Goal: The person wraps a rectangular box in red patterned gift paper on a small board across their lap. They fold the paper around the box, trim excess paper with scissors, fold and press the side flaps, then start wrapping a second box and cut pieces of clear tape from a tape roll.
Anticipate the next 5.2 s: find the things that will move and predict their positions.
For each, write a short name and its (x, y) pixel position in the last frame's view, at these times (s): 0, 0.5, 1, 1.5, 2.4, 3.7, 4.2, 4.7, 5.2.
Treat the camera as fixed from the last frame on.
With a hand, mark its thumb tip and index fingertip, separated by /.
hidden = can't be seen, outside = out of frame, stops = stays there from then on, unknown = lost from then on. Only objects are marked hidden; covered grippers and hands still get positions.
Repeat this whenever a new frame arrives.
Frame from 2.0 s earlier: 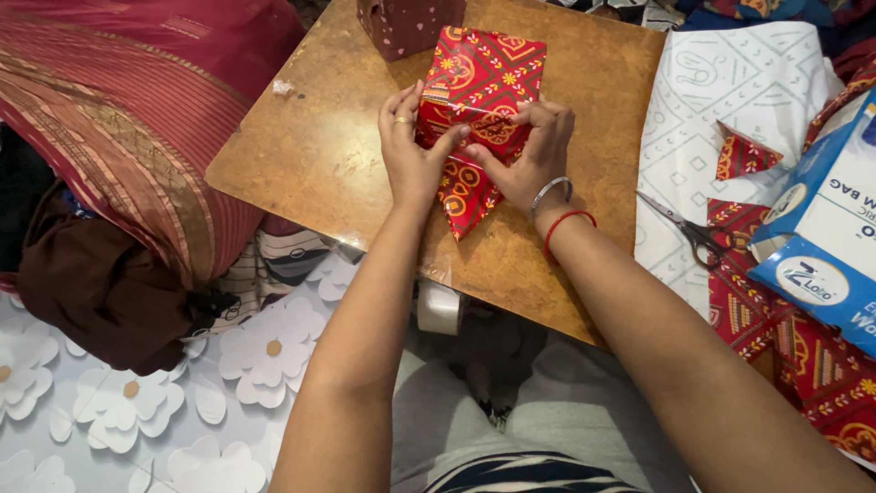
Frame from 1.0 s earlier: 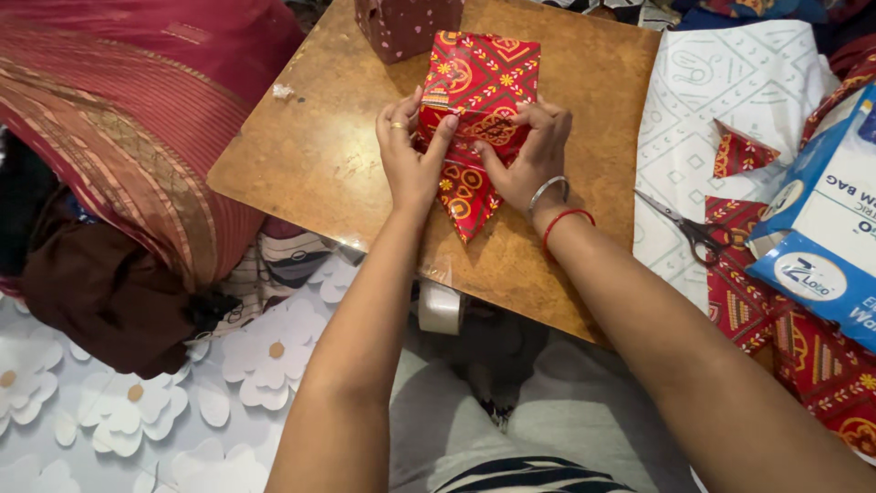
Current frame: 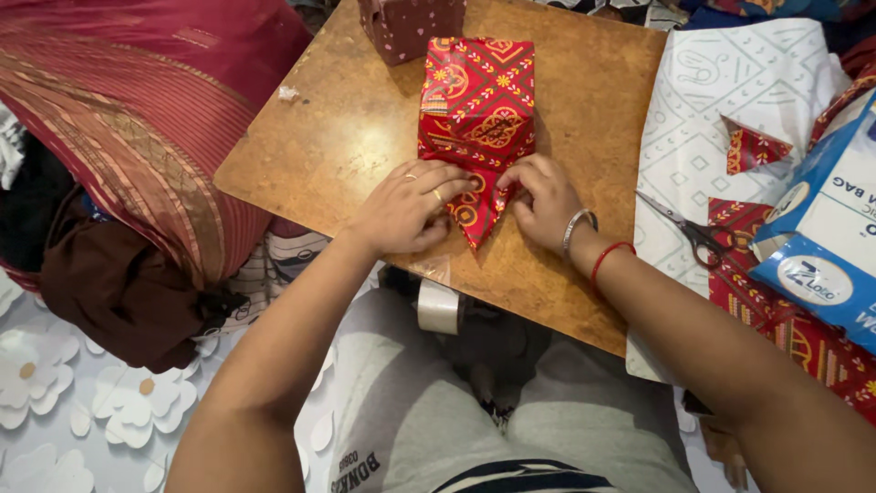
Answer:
box wrapped in red patterned paper: (476, 103) (471, 104) (468, 104) (464, 102) (497, 85) (477, 106) (483, 102) (487, 98) (502, 91)
left hand: (442, 224)/(469, 185) (455, 245)/(470, 194) (452, 204)/(465, 186) (453, 168)/(451, 156) (479, 125)/(473, 114) (466, 117)/(452, 116) (475, 113)/(458, 92) (480, 121)/(484, 91) (336, 192)/(309, 178)
right hand: (518, 199)/(504, 186) (501, 220)/(488, 200) (493, 204)/(487, 191) (496, 163)/(501, 155) (555, 154)/(558, 140) (503, 153)/(518, 140) (486, 155)/(487, 111) (490, 150)/(492, 103) (509, 132)/(519, 92)

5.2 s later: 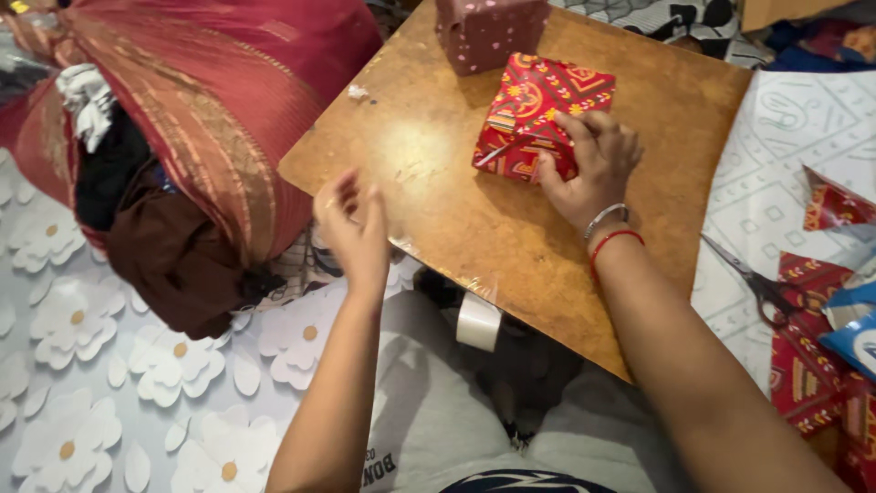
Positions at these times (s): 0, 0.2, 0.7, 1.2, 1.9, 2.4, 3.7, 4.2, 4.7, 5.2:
box wrapped in red patterned paper: (542, 116) (558, 110) (612, 99) (643, 42) (678, 32) (680, 40) (671, 48) (665, 52) (667, 32) (660, 38)
piece of clear tape: (401, 244) (401, 244) (437, 256) (652, 85) (683, 31) (673, 51) hidden hidden hidden hidden
left hand: (375, 192)/(353, 177) (382, 236)/(361, 231) (425, 252)/(423, 253) (626, 71)/(627, 56) (666, 26)/outside (676, 41)/outside (666, 60)/(612, 4) (661, 45)/(598, 29) (688, 82)/(698, 30) (711, 108)/(684, 37)
right hand: (544, 155)/(559, 119) (561, 149)/(575, 113) (610, 144)/(631, 101) (632, 107)/(654, 53) (688, 75)/(683, 30) (687, 73)/(684, 39) (677, 77)/(691, 42) (677, 84)/(690, 47) (671, 75)/(728, 32) (643, 94)/(738, 20)

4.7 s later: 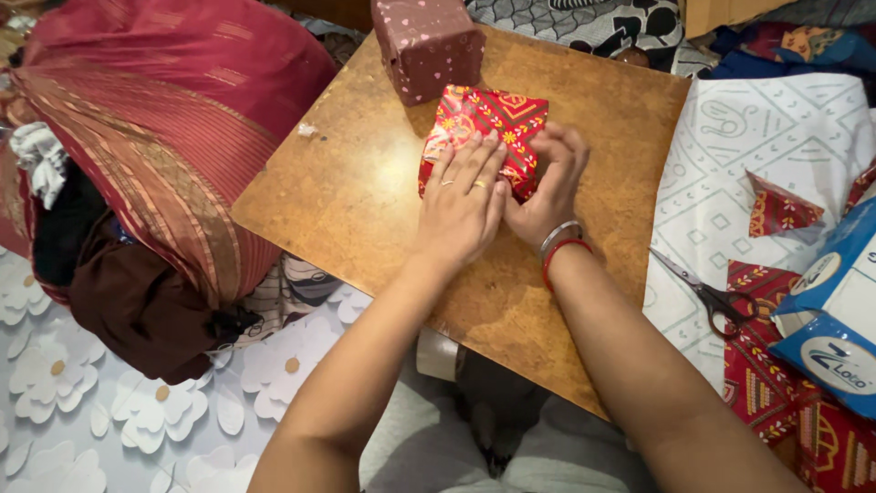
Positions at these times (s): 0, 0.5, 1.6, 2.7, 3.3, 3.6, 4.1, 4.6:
box wrapped in red patterned paper: (485, 140) (483, 142) (477, 142) (433, 149) (421, 190) (428, 185) (422, 171) (431, 167)
left hand: (507, 186)/(505, 143) (529, 210)/(498, 145) (417, 175)/(415, 146) (364, 168)/(369, 148) (340, 153)/(375, 142) (355, 129)/(393, 133) (376, 160)/(365, 121) (400, 170)/(362, 90)
right hand: (503, 171)/(540, 137) (485, 187)/(556, 121) (585, 152)/(538, 122) (505, 189)/(502, 167) (440, 252)/(519, 142) (444, 244)/(516, 139) (485, 212)/(505, 131) (520, 156)/(491, 153)

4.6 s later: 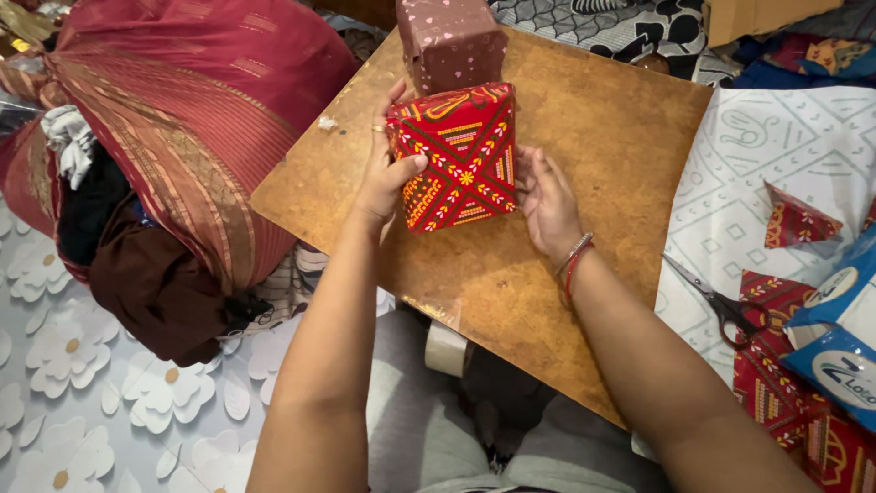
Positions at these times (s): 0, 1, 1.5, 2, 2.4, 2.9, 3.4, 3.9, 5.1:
box wrapped in red patterned paper: (454, 157) (350, 105) (354, 58) (362, 56) (384, 90) (580, 27) (568, 16) (563, 96) (563, 96)
cut wrapping paper sheet with white back: (743, 244) (743, 244) (743, 244) (743, 244) (743, 244) (743, 244) (743, 244) (743, 244) (723, 261)
left hand: (425, 159)/(392, 80) (324, 100)/(252, 76) (350, 68)/(279, 6) (370, 70)/(296, 12) (390, 107)/(343, 49) (592, 19)/outside (582, 24)/outside (571, 193)/(559, 148) (641, 335)/(658, 250)
right hand: (542, 151)/(513, 148) (493, 161)/(490, 134) (481, 142)/(475, 121) (498, 140)/(495, 124) (524, 124)/(526, 125) (595, 112)/(607, 113) (597, 120)/(613, 119) (617, 162)/(635, 160) (670, 283)/(699, 249)

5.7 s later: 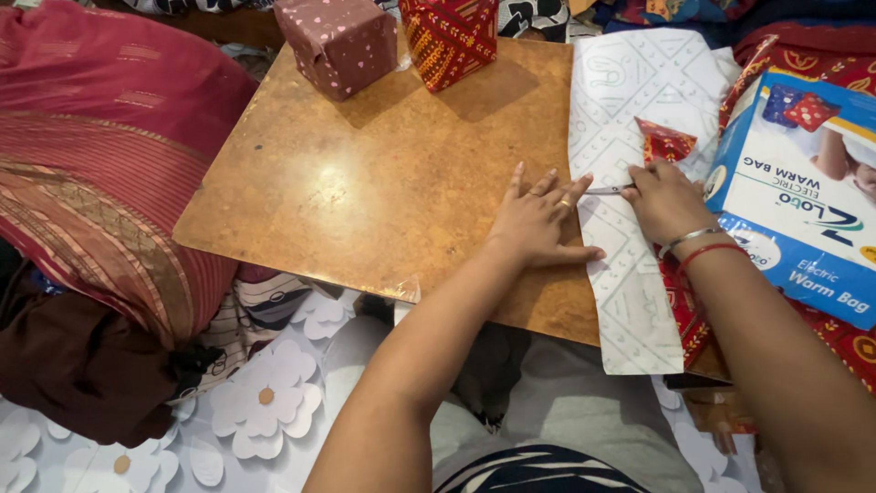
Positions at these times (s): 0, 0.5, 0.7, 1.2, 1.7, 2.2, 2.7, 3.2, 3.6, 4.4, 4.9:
cut wrapping paper sheet with white back: (641, 192) (638, 205) (627, 207) (595, 212) (563, 214) (528, 211) (541, 202) (549, 197) (525, 217) (507, 190) (518, 175)
black-handled scissors: (627, 189) (652, 201) (659, 198) (664, 201) (639, 219) (671, 187) (701, 226) stops
small triangular red paper scrap: (664, 142) (664, 142) (664, 142) (664, 142) (664, 142) (664, 142) (530, 174) (668, 82) (536, 91) hidden hidden
left hand: (601, 260)/(587, 173) (600, 279)/(577, 195) (587, 287)/(562, 203) (535, 292)/(501, 221) (497, 273)/(470, 217) (482, 264)/(436, 209) (523, 265)/(482, 205) (516, 240)/(512, 187) (492, 267)/(501, 215) (418, 218)/(414, 188) (491, 243)/(444, 189)
right hand: (624, 192)/(630, 172) (653, 205)/(664, 196) (659, 203)/(670, 199) (665, 207)/(677, 202) (637, 221)/(652, 217) (667, 194)/(682, 176) (557, 193)/(551, 180) (702, 140)/(743, 107) (764, 171)/(801, 146) (589, 213)/(597, 177) (588, 198)/(617, 167)

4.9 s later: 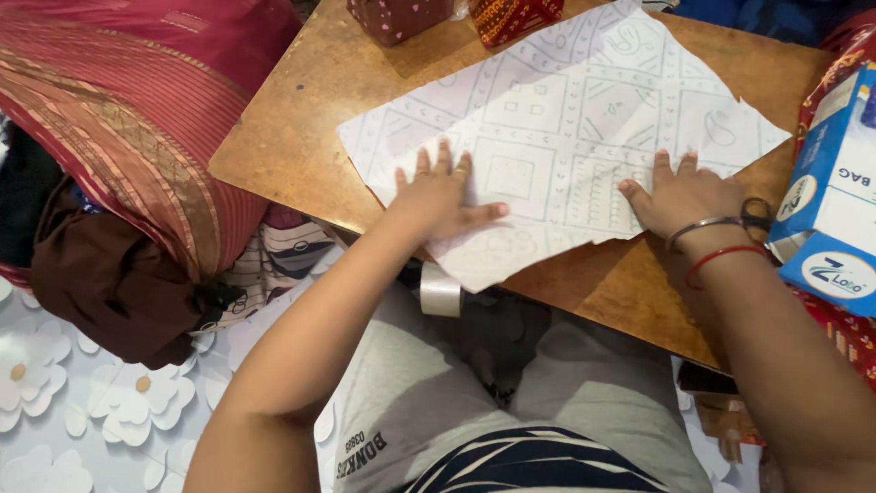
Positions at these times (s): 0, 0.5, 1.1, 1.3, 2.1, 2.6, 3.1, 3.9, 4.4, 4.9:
cut wrapping paper sheet with white back: (547, 151) (534, 160) (554, 163) (557, 161) (571, 163) (576, 166) (583, 166) (574, 171) (532, 171) (536, 164)
blue and white electric warm bag box: (845, 189) (845, 189) outside outside outside outside outside (780, 156) (648, 154) (641, 137)
left hand: (506, 219)/(463, 153) (444, 219)/(444, 132) (552, 228)/(523, 153) (551, 228)/(528, 156) (668, 252)/(644, 177) (671, 254)/(657, 187) (681, 253)/(670, 187) (653, 260)/(663, 199) (648, 280)/(653, 229) (641, 282)/(644, 229)
right hand: (623, 183)/(663, 152) (736, 164)/(776, 155) (842, 248)/(855, 219) (864, 242)/(875, 196) outside outside outside outside/(818, 191) (729, 192)/(679, 176) (712, 177)/(674, 159)

